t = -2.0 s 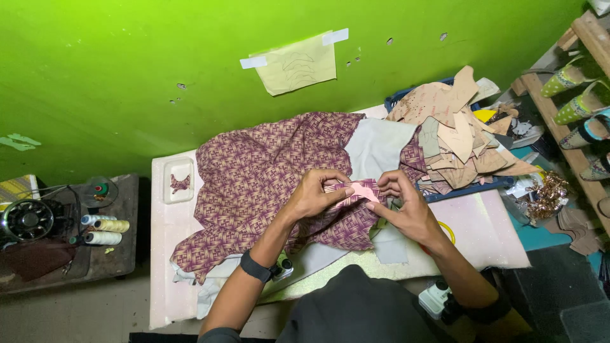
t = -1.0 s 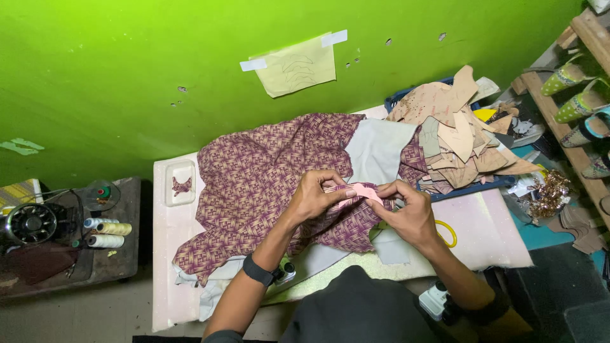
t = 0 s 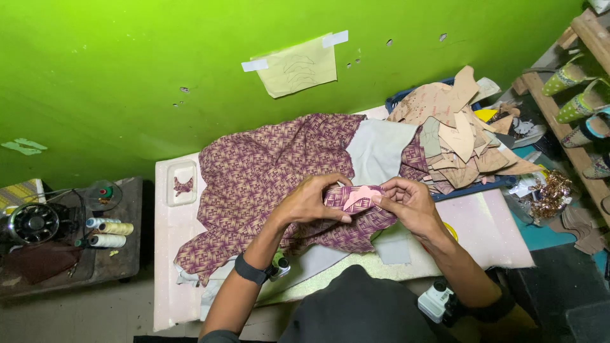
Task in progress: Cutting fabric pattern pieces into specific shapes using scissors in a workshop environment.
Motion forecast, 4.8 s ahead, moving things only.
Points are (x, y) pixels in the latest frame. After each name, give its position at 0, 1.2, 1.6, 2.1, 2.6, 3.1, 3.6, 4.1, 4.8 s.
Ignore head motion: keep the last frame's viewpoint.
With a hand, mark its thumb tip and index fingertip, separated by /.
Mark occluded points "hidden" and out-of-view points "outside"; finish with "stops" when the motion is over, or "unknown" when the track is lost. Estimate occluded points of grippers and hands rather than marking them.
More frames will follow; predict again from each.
purple patterned fabric: (281, 182) (281, 182) (282, 182) (282, 182) (281, 180) (280, 180) (274, 183) (285, 191) (318, 196)
small pink pattern template: (361, 195) (361, 200) (362, 197) (356, 197) (363, 196) (363, 210) (366, 200) (380, 182) (414, 231)
left hand: (349, 219)/(349, 192) (351, 209)/(349, 195) (353, 202)/(356, 192) (357, 199)/(356, 193) (352, 196)/(353, 189) (357, 208)/(360, 192) (351, 214)/(342, 206) (388, 228)/(388, 219) (412, 247)/(401, 236)
right hand: (376, 200)/(378, 193) (372, 203)/(371, 199) (370, 208)/(369, 200) (366, 207)/(368, 203) (371, 206)/(372, 204) (365, 213)/(363, 208) (371, 204)/(369, 202) (382, 189)/(382, 183) (411, 221)/(406, 221)

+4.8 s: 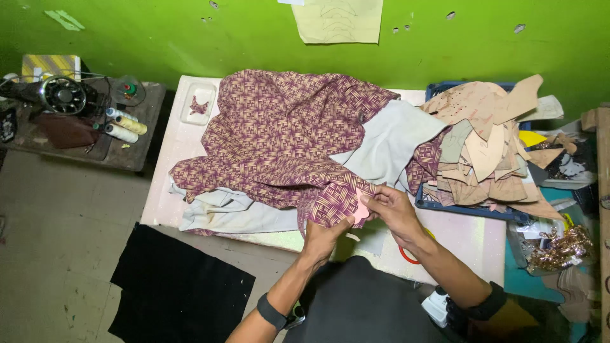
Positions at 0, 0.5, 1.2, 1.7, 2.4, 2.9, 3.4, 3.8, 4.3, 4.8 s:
purple patterned fabric: (284, 145) (291, 148) (290, 148) (300, 144) (288, 145) (292, 149) (294, 149) (294, 151) (298, 149) (299, 151)
small pink pattern template: (362, 208) (371, 206) (368, 203) (384, 182) (348, 195) (356, 196) (360, 198) (361, 202) stops
scissors with red and yellow handles: (405, 247) (405, 247) (405, 247) (405, 247) (405, 247) (405, 247) (405, 247) (405, 247) (405, 247) (393, 228)
left hand: (352, 220)/(348, 207) (361, 214)/(357, 203) (360, 216)/(356, 205) (361, 195)/(356, 178) (337, 204)/(332, 190) (343, 207)/(337, 195) (343, 208)/(340, 196) (351, 214)/(349, 201) (359, 215)/(353, 208) (356, 217)/(350, 205)
right hand: (365, 198)/(361, 197) (372, 195)/(374, 191) (374, 187)/(377, 167) (420, 168)/(429, 150) (353, 193)/(366, 167) (358, 201)/(357, 197) (364, 203)/(367, 204) (363, 206)/(368, 207) (371, 208)/(374, 207) (400, 244)/(407, 235)

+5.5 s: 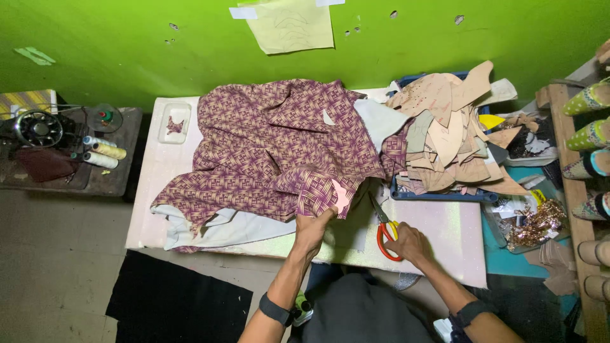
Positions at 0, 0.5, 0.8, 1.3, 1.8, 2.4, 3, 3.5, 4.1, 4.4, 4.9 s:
small pink pattern template: (340, 196) (335, 187) stops
scissors with red and yellow handles: (383, 220) (392, 221) (369, 225) (357, 224) (356, 224) (355, 223) (355, 222) (354, 221) (355, 221) (356, 222) (360, 225)
left hand: (335, 209)/(329, 198) (329, 199)/(323, 189) stops
right hand: (388, 246)/(401, 236) (390, 242)/(393, 234) (389, 246)/(370, 239) (380, 249)/(366, 242) (377, 249)/(367, 241) (376, 246)/(364, 240) (378, 244)/(363, 240) (376, 244)/(362, 240) (375, 244)/(365, 240) (371, 245)/(369, 241) (369, 245)/(374, 244)

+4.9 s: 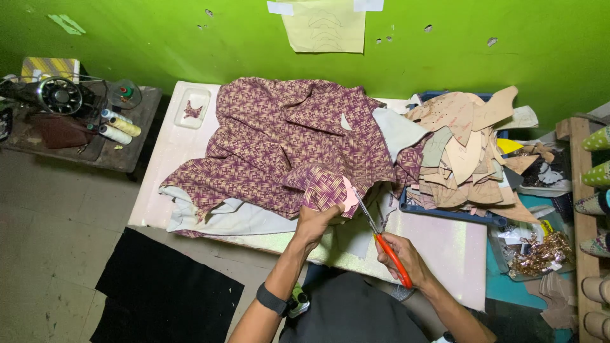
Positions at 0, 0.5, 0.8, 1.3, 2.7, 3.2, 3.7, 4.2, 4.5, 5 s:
purple patterned fabric: (290, 152) (291, 150) (290, 150) (290, 150) (293, 149) (286, 148) (274, 149) (253, 121) (245, 113) (248, 118)
small pink pattern template: (350, 195) (351, 198) (351, 195) (350, 196) (342, 191) (345, 195) (350, 196) (335, 203) (329, 179) (327, 149)
scissors with red and yellow handles: (376, 233) (378, 235) (376, 235) (374, 236) (404, 224) (383, 182) (379, 159) (359, 158) (349, 142) (375, 142)
left hand: (342, 207)/(339, 198) (341, 210)/(339, 199) (346, 205)/(342, 196) (348, 206)/(342, 197) (340, 199)/(333, 190) (343, 202)/(340, 191) (307, 247)/(290, 254) (321, 192)/(346, 151) (315, 176)/(325, 168) (312, 147)/(315, 145)
right hand: (379, 256)/(382, 256) (378, 257)/(384, 256) (374, 261)/(383, 254) (375, 260)/(377, 255) (379, 242)/(390, 242) (351, 204)/(365, 196) (355, 194)/(368, 177) (337, 200)/(346, 177) (326, 175)/(342, 162) (337, 164)/(355, 156)

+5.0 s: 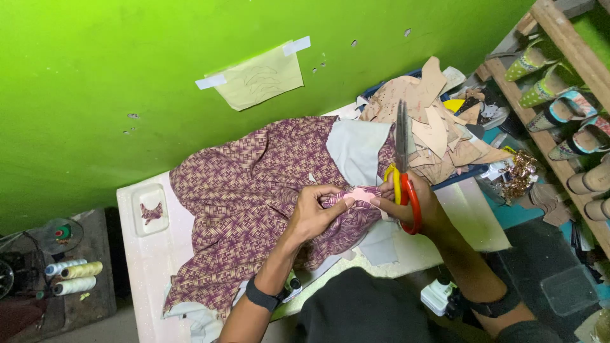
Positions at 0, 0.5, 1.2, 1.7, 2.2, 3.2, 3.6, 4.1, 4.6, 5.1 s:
small pink pattern template: (360, 196) (358, 200) (354, 200) (357, 203) (359, 204) (362, 203) (362, 202) (360, 203) (359, 208) (358, 212)
scissors with red and yellow handles: (401, 170) (393, 171) (403, 206) (404, 232) (400, 233) (395, 229) (395, 229) (395, 231) (397, 235) (398, 236)
left hand: (351, 202)/(349, 198) (357, 203)/(355, 195) (347, 197)/(343, 189) (353, 201)/(349, 191) (355, 202)/(342, 195) (356, 201)/(343, 195) (356, 201)/(343, 195) (355, 201)/(342, 195) (356, 207)/(339, 185) (356, 211)/(340, 173)
right hand: (376, 205)/(386, 189) (368, 205)/(382, 192) (400, 229)/(413, 221) (404, 255)/(413, 239) (399, 252)/(405, 242) (394, 245)/(397, 242) (391, 246)/(396, 242) (394, 246)/(400, 248) (395, 251)/(403, 250) (399, 255)/(408, 250)

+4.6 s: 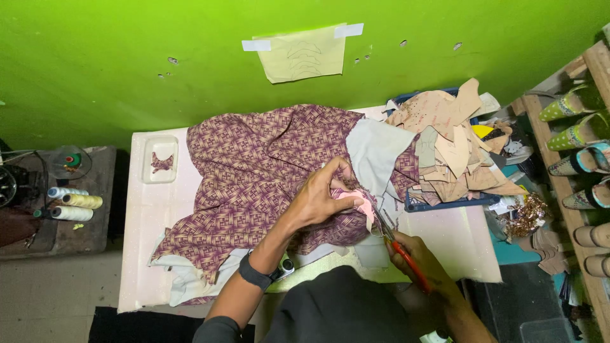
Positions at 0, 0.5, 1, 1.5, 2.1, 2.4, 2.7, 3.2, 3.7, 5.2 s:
small pink pattern template: (363, 205) (361, 208) (357, 210) (357, 213) (364, 215) (364, 216) (365, 217) (370, 217) (364, 219) (354, 237)
left hand: (361, 204)/(349, 178) (359, 206)/(352, 166) (358, 213)/(358, 156) (356, 215)/(361, 152) (365, 219)/(364, 155) (364, 219)/(363, 153) (363, 221)/(365, 154) (370, 219)/(365, 154) (363, 221)/(361, 148) (353, 238)/(371, 165)
right hand: (387, 255)/(394, 256) (389, 261)/(399, 257) (394, 266)/(400, 259) (398, 268)/(397, 260) (391, 256)/(389, 253) (394, 260)/(394, 255) (387, 259)/(391, 257) (389, 258)/(379, 239) (401, 263)/(399, 257) (403, 277)/(410, 266)

